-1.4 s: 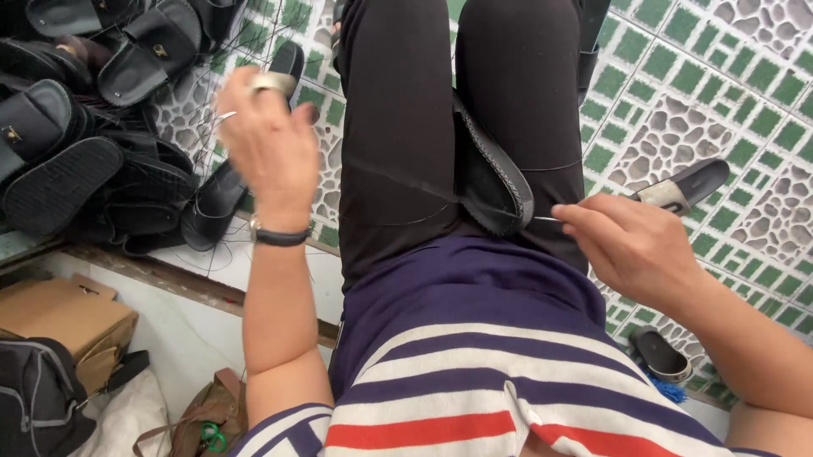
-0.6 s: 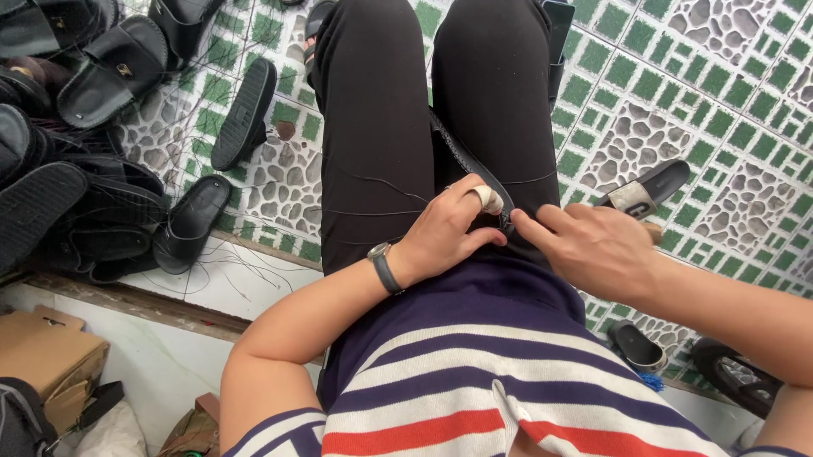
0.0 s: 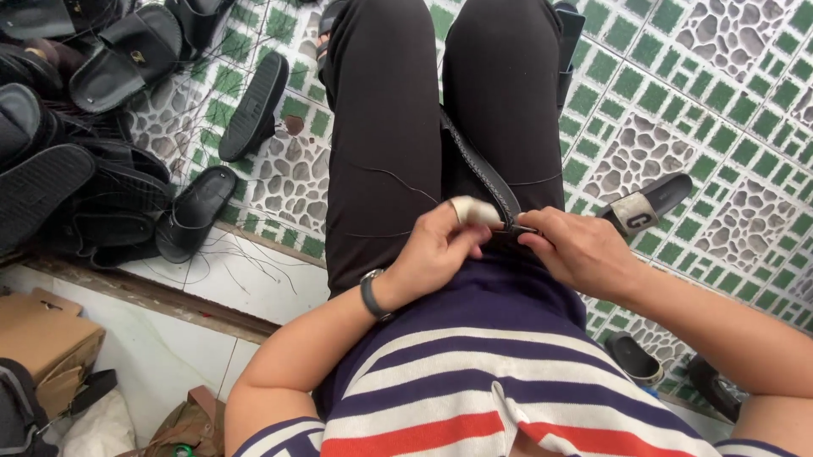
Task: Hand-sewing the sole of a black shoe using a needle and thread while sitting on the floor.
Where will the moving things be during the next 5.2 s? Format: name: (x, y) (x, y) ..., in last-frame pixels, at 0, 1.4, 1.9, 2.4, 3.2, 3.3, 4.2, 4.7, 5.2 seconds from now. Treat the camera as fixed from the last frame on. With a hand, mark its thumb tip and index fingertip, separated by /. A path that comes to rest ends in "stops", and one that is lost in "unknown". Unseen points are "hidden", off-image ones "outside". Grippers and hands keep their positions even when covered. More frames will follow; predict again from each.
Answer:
black slide sandal: (476, 175) (481, 194) (478, 185) (473, 188) (466, 176) (468, 178) (457, 178) (472, 171) (471, 175)
wooden-handled sewing awl: (523, 230) (749, 209) (558, 240) (539, 237) (576, 217) (573, 225) (550, 236) (535, 243) (557, 225)
black sewing thread: (400, 190) (422, 206) (501, 211) (444, 214) (376, 223) (376, 223) (389, 233) (382, 231) (378, 232)
left hand: (489, 240)/(497, 221) (363, 174)/(353, 153) (476, 203)/(478, 225) (392, 189)/(388, 188) (503, 247)/(486, 214) (502, 247)/(481, 224) (505, 237)/(508, 219) (491, 258)/(491, 200) (506, 258)/(493, 197)
right hand: (526, 238)/(521, 217) (722, 194)/(721, 180) (534, 232)/(499, 218) (540, 239)/(521, 222) (528, 232)/(518, 226) (517, 238)/(519, 230) (609, 252)/(566, 211) (519, 248)/(503, 249) (538, 234)/(528, 225)

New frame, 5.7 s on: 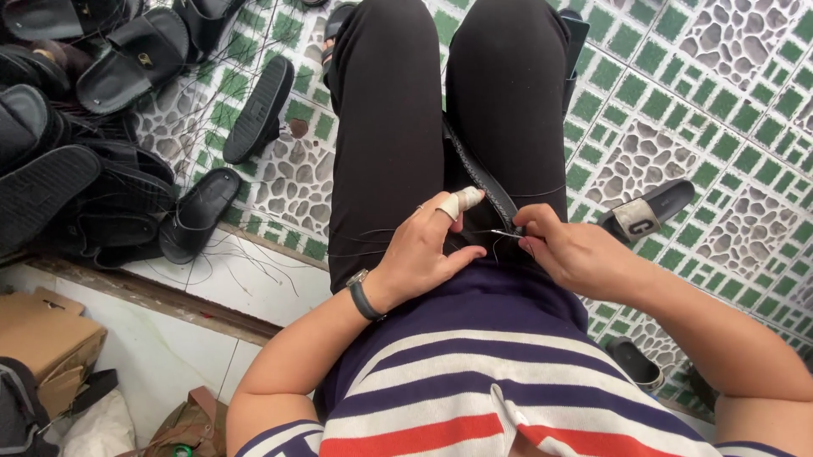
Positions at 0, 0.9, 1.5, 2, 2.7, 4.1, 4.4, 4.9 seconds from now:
black slide sandal: (476, 178) (481, 185) (487, 195) (482, 198) (467, 198) (462, 156) (469, 149) (490, 150)
wooden-handled sewing awl: (521, 236) (549, 256) (559, 241) (554, 237) (582, 222) (517, 246) (508, 236) (509, 234)
black sewing thread: (470, 230) (382, 242) (373, 237) (474, 217) (446, 239) (392, 214) (392, 208) (405, 215)
left hand: (487, 257)/(478, 198) (498, 265)/(496, 218) (460, 240)/(453, 196) (442, 155)/(463, 177) (434, 236)/(430, 198) (484, 244)/(481, 206) (498, 244)/(477, 240) (490, 238)/(490, 212)
right hand: (530, 245)/(522, 221) (523, 260)/(518, 256) (552, 238)/(549, 200) (530, 221)/(499, 219) (541, 235)/(506, 224) (513, 257)/(510, 232) (510, 249)/(508, 225) (517, 243)/(513, 226)

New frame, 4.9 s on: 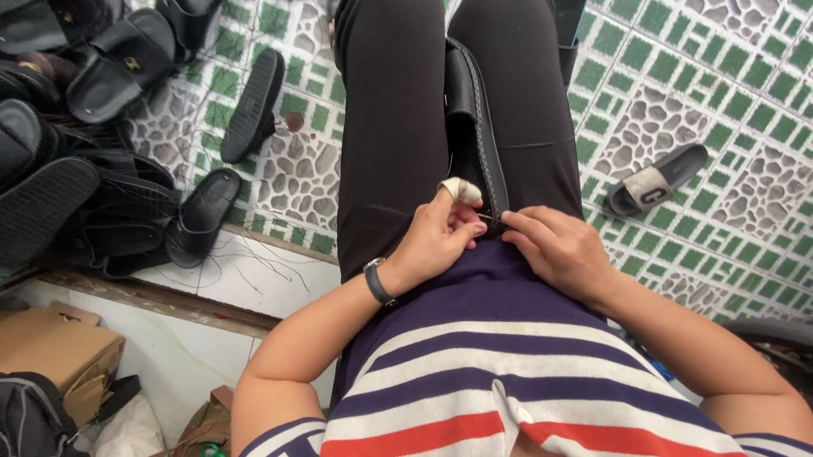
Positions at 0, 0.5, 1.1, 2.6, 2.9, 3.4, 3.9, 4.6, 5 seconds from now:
black slide sandal: (474, 137) (463, 131) (468, 141) (466, 140) (465, 142) (460, 143) (456, 142) (463, 144) (465, 135)
wooden-handled sewing awl: (502, 222) hidden hidden (523, 225) (536, 226) (536, 229) (539, 221) (567, 227) (562, 228)
black sewing thread: (394, 211) (392, 206) (460, 223) (386, 201) (380, 204) (377, 205) (392, 200) (383, 209) (383, 209)
left hand: (483, 227)/(480, 201) (487, 227)/(493, 195) (464, 235)/(450, 217) (468, 249)/(467, 259) (464, 209)/(476, 224) (461, 191)/(472, 208) (475, 243)/(453, 241) (483, 241)/(464, 197) (490, 239)/(479, 206)
right hand: (510, 232)/(505, 214) (575, 254)/(547, 214) (536, 256)/(546, 265) (509, 238)/(502, 202) (508, 209)/(486, 197) (500, 221)/(476, 206) (499, 229)/(481, 197) (529, 229)/(492, 214) (526, 233)/(494, 212)

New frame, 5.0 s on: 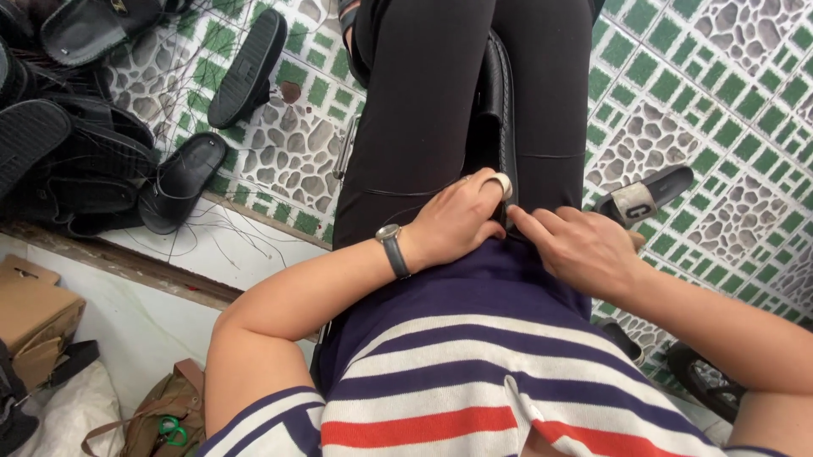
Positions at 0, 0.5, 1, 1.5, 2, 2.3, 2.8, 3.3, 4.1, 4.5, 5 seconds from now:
black slide sandal: (494, 127) (493, 109) (505, 110) (505, 109) (523, 92) (508, 127) (508, 127) (502, 156) (523, 88) (530, 89) (511, 91)
wooden-handled sewing awl: (578, 232) (521, 224) (518, 218) (554, 240) hidden hidden hidden (557, 298) (561, 214) (550, 206) (602, 209)
black sewing thread: (400, 193) (396, 187) (410, 180) (417, 184) (434, 164) (469, 227) (473, 218) (465, 232) (403, 167) (474, 192) (438, 179)
left hand: (502, 236)/(496, 201) (507, 242)/(490, 235) (491, 224)/(493, 190) (514, 233)/(517, 195) (500, 237)/(502, 179) (476, 240)/(474, 175) (478, 237)/(475, 174) (464, 240)/(450, 233) (498, 204)/(496, 221) (494, 147)/(509, 148) (388, 115)/(384, 81)
right hand: (541, 233)/(510, 209) (516, 232)/(513, 209) (522, 229)/(521, 206) (560, 264)/(551, 230) (517, 242)/(519, 239) (512, 253)/(496, 247) (507, 251)/(495, 242) (525, 255)/(524, 263) (537, 201)/(522, 192) (538, 200)/(510, 177) (551, 210)/(524, 190)

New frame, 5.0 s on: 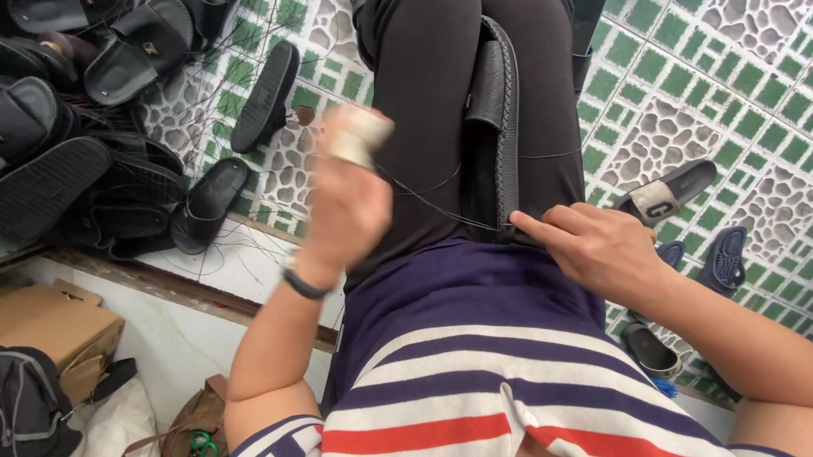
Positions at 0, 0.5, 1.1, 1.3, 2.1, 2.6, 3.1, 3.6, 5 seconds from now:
black slide sandal: (493, 127) (483, 124) (484, 127) (489, 126) (493, 122) (505, 157) (505, 157) (494, 158) (475, 107)
wooden-handled sewing awl: (597, 231) (594, 240) (525, 233) (510, 227) (570, 232) (542, 246) (599, 260) (682, 279) (520, 227)
black sewing thread: (438, 207) (399, 192) (402, 202) (408, 198) (421, 186) (487, 265) (478, 257) (574, 251) (402, 164)
left hand: (378, 158)/(373, 129) (507, 259)/(492, 214) (487, 237)/(501, 225) (492, 237)/(492, 203) (471, 240)/(462, 231) (469, 280)/(486, 223) (471, 277)/(481, 219) (477, 242)/(484, 217) (494, 225)/(450, 224)
right hand: (547, 233)/(519, 215) (549, 245)/(510, 213) (525, 242)/(518, 217) (525, 242)/(518, 221) (532, 247)/(547, 243) (497, 264)/(510, 245) (500, 269)/(488, 262) (719, 212)/(712, 233) (512, 201)/(493, 179)

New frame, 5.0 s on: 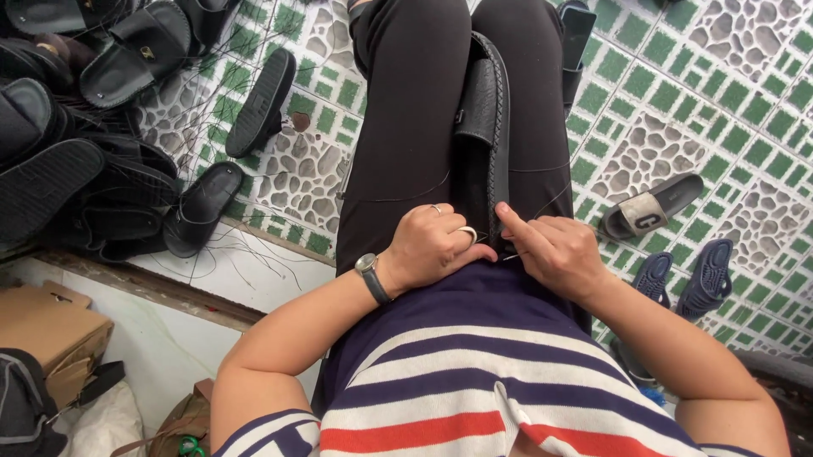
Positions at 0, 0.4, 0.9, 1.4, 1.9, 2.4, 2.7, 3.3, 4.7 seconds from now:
black slide sandal: (483, 137) (483, 139) (489, 141) (489, 140) (488, 138) (506, 129) (485, 132) (494, 129) (491, 137)
wooden-handled sewing awl: (523, 254) (550, 259) (577, 247) (597, 256) (535, 245) (558, 252) (524, 239) (529, 238) hidden
black sewing thread: (413, 193) (380, 207) (382, 197) (382, 197) (382, 197) (382, 197) (392, 176) (422, 172) (418, 183)
left hand: (498, 251)/(454, 248) (480, 216)/(474, 218) (496, 255)/(482, 212) (509, 262)/(501, 215) (513, 269)/(508, 224) (527, 261)/(520, 224) (504, 237)/(487, 243) (502, 257)/(510, 248) (525, 261)/(519, 200)
right hand: (515, 228)/(498, 207) (520, 257)/(511, 254) (546, 243)/(516, 228) (554, 257)/(513, 222) (534, 255)/(526, 224) (538, 250)/(539, 230) (526, 247)/(519, 226) (530, 243)/(523, 222) (591, 275)/(568, 256)

